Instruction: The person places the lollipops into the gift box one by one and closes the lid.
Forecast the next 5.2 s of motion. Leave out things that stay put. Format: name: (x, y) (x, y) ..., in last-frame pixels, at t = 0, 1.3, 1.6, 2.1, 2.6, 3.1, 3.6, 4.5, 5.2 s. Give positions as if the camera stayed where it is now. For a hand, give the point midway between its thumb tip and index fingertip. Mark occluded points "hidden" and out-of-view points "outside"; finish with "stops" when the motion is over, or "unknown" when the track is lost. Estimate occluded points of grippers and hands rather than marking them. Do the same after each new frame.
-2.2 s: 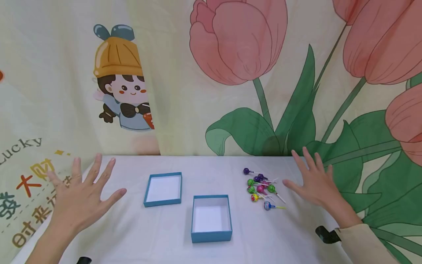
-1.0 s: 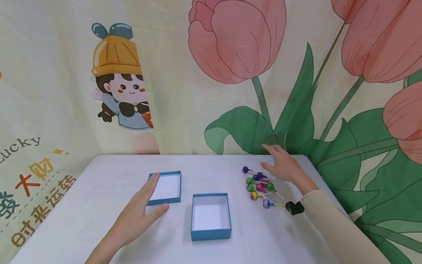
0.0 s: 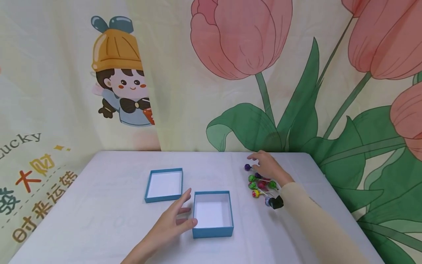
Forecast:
purple lollipop: (248, 167) (249, 167) (248, 166) (245, 164) (234, 170) (221, 181) (211, 187) (205, 197) (203, 202)
right hand: (238, 162) (237, 166) (237, 166) (234, 164) (224, 170) (211, 180) (202, 186) (197, 195) (194, 198)

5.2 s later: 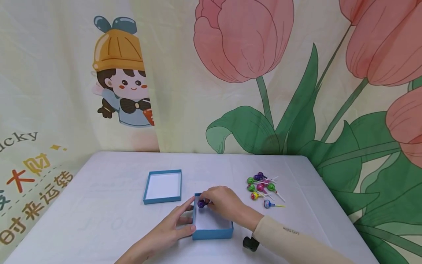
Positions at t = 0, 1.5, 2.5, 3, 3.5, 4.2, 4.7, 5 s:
purple lollipop: (202, 204) (200, 210) (200, 217) stops
purple lollipop: (261, 175) (261, 175) (261, 175) (261, 175) (261, 175) (261, 175) (260, 166) (255, 162)
right hand: (193, 200) (193, 200) (235, 166) (248, 167) (250, 170) (249, 173) (247, 166) (242, 163)

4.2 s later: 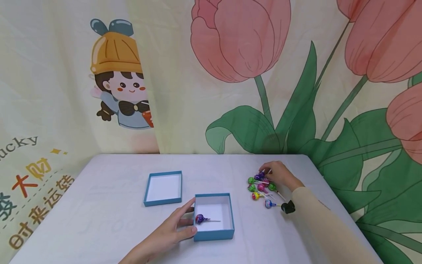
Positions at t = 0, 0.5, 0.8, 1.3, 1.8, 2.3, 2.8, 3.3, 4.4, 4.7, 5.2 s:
purple lollipop: (262, 175) (260, 166) (255, 162) (238, 172) (220, 189) (211, 203) (204, 213) (203, 219) (202, 212) stops
right hand: (250, 173) (248, 165) (243, 163) (227, 172) (209, 188) (200, 201) (194, 209) (191, 217) (191, 211) stops

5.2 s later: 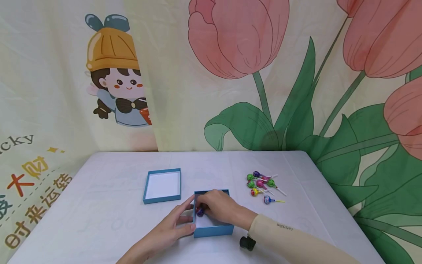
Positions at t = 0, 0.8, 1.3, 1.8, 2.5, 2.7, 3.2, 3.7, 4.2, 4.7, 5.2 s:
purple lollipop: (256, 174) (256, 174) (256, 174) (256, 174) (256, 174) (256, 174) (256, 174) (256, 173) (255, 168) (248, 166) (230, 176)
right hand: (189, 206) (190, 207) (198, 196) (230, 169) (245, 168) (245, 169) (244, 172) (243, 172) (244, 168) (237, 167) (219, 177)

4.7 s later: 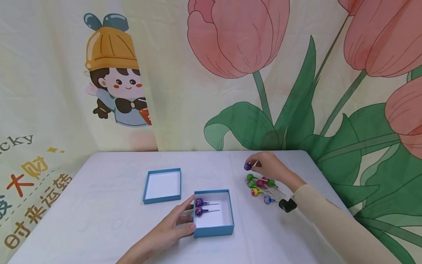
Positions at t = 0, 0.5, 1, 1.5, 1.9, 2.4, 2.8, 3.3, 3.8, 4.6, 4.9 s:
purple lollipop: (249, 166) (230, 176) (214, 194) (203, 209) (201, 215) (200, 217) stops
right hand: (237, 167) (219, 177) (203, 193) (193, 206) (189, 212) (188, 214) (189, 215) (189, 216) (189, 216) (211, 185) (225, 173)

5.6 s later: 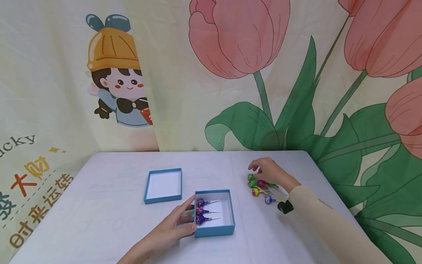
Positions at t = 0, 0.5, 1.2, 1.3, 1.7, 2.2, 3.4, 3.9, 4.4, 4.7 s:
green lollipop: (251, 177) (251, 176) (250, 175) (249, 174) (243, 174) (231, 182) (207, 210) (203, 220) (202, 223) (201, 224)
right hand: (239, 173) (239, 175) (237, 173) (237, 172) (231, 174) (220, 182) (196, 208) (192, 218) (191, 222) (190, 223)

